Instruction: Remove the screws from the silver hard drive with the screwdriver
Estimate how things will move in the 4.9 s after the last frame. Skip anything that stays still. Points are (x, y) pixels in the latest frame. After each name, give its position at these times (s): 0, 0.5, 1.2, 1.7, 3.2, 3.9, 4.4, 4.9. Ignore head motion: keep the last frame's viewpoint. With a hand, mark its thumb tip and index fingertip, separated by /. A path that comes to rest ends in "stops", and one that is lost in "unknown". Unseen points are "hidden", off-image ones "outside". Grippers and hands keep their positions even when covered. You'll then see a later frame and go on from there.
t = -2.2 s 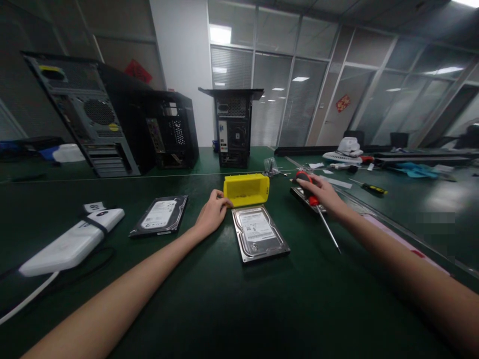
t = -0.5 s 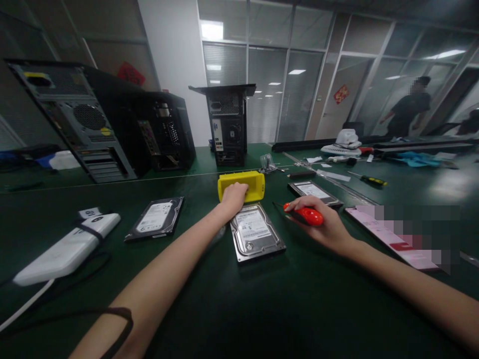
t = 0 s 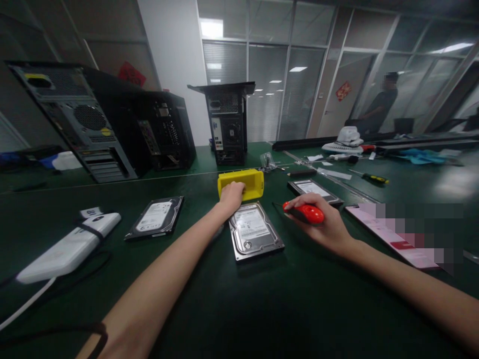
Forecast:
red and black screwdriver: (304, 212) (302, 214) (305, 207) (305, 208) (313, 204) (305, 211) (304, 216) (303, 218)
right hand: (293, 221)/(296, 208) (292, 222)/(295, 210) (296, 214)/(300, 202) (296, 214)/(298, 203) (302, 209)/(311, 196) (296, 217)/(301, 204) (293, 222)/(298, 209) (293, 224)/(297, 212)

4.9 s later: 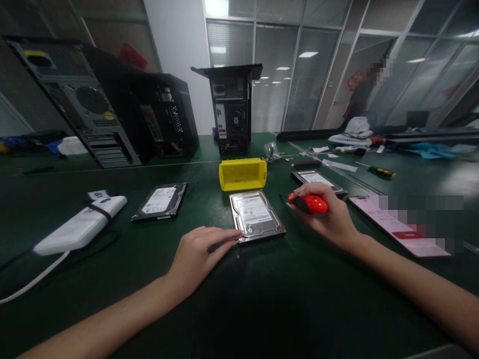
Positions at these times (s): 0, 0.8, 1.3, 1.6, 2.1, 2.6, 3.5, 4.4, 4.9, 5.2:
red and black screwdriver: (306, 203) (306, 205) (305, 205) (303, 206) (303, 205) (304, 204) (303, 206) (303, 207) (303, 208) (326, 177)
left hand: (233, 244)/(243, 235) (230, 252)/(234, 249) (229, 251)/(233, 250) (232, 241)/(234, 243) (242, 240)/(240, 240) (240, 239)/(241, 239) (240, 246)/(244, 238) (239, 242)/(242, 240) stops
right hand: (296, 210)/(301, 197) (295, 211)/(299, 198) (294, 212)/(298, 200) (294, 212)/(297, 200) (293, 212)/(294, 200) (293, 211)/(296, 199) (292, 212)/(296, 201) (292, 213)/(296, 202) (291, 214)/(294, 203) (307, 188)/(344, 151)

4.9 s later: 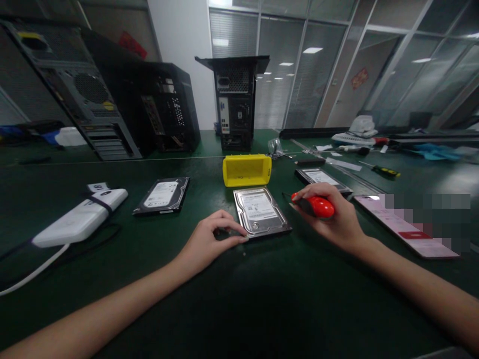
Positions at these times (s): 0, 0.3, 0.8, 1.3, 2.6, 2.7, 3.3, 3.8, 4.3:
red and black screwdriver: (313, 204) (343, 172) (287, 158) (283, 161) (267, 161) (264, 161) (263, 157) stops
right hand: (300, 211)/(304, 199) (320, 184)/(366, 144) (269, 178)/(298, 109) (265, 181)/(290, 113) (247, 180)/(261, 100) (243, 181)/(255, 102) (239, 177)/(256, 104) (236, 174)/(250, 99) (238, 175)/(251, 95)

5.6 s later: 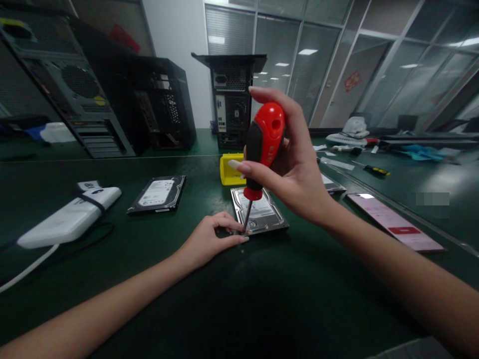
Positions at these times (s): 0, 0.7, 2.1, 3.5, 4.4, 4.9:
right hand: (238, 171)/(254, 91) (240, 173)/(259, 86) (241, 172)/(261, 85) (250, 154)/(259, 107) (243, 158)/(251, 92) (244, 157)/(252, 94)

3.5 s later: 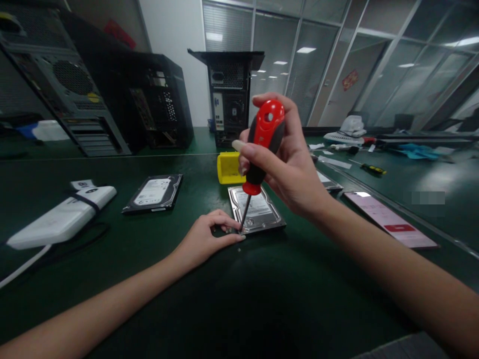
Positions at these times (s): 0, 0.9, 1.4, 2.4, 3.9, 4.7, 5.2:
right hand: (244, 150)/(253, 102) (237, 155)/(245, 87) (238, 154)/(246, 89) (242, 152)/(250, 87) (236, 153)/(249, 87) (233, 154)/(244, 84) (233, 153)/(246, 84)

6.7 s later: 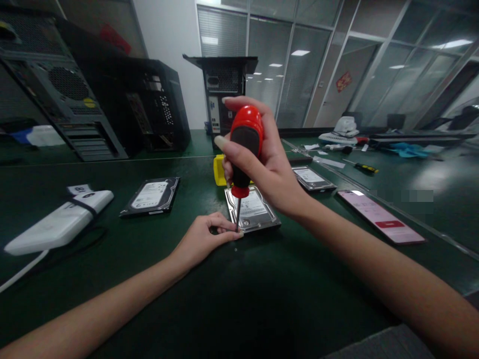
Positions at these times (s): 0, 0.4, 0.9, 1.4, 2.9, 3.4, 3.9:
red and black screwdriver: (244, 153) (242, 152) (244, 153) (258, 140) (252, 150) stops
right hand: (224, 149)/(227, 101) (219, 154)/(224, 100) (222, 154)/(226, 100) (240, 135)/(249, 84) (235, 140)/(244, 103) (235, 141)/(244, 101) (229, 143)/(240, 100)

